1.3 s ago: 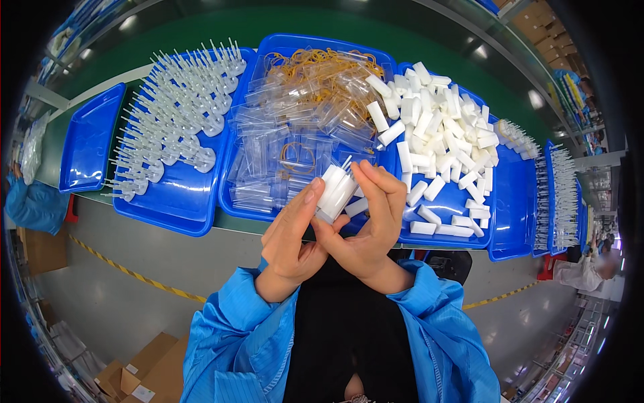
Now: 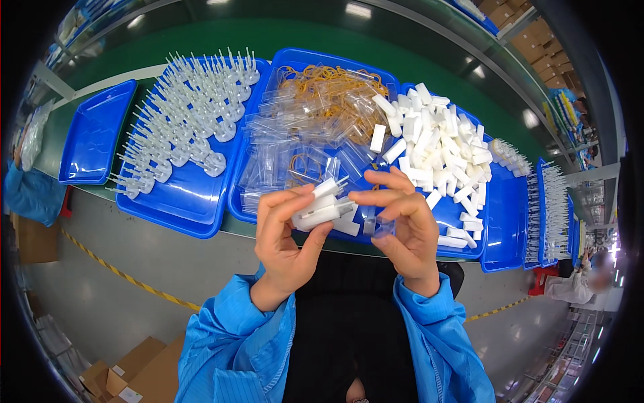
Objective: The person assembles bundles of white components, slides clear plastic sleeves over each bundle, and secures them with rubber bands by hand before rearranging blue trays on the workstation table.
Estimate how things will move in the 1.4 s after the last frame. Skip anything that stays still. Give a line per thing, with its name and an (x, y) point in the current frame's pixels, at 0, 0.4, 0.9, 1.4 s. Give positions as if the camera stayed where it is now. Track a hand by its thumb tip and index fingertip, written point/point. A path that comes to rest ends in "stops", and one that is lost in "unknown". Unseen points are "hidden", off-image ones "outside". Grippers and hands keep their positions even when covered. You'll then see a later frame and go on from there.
left hand: (331, 224)/(314, 203) (337, 229)/(327, 200) (340, 226)/(332, 207) (331, 225)/(321, 207)
right hand: (365, 234)/(382, 221) (364, 244)/(376, 231) (368, 231)/(381, 215) (377, 228)/(387, 214)

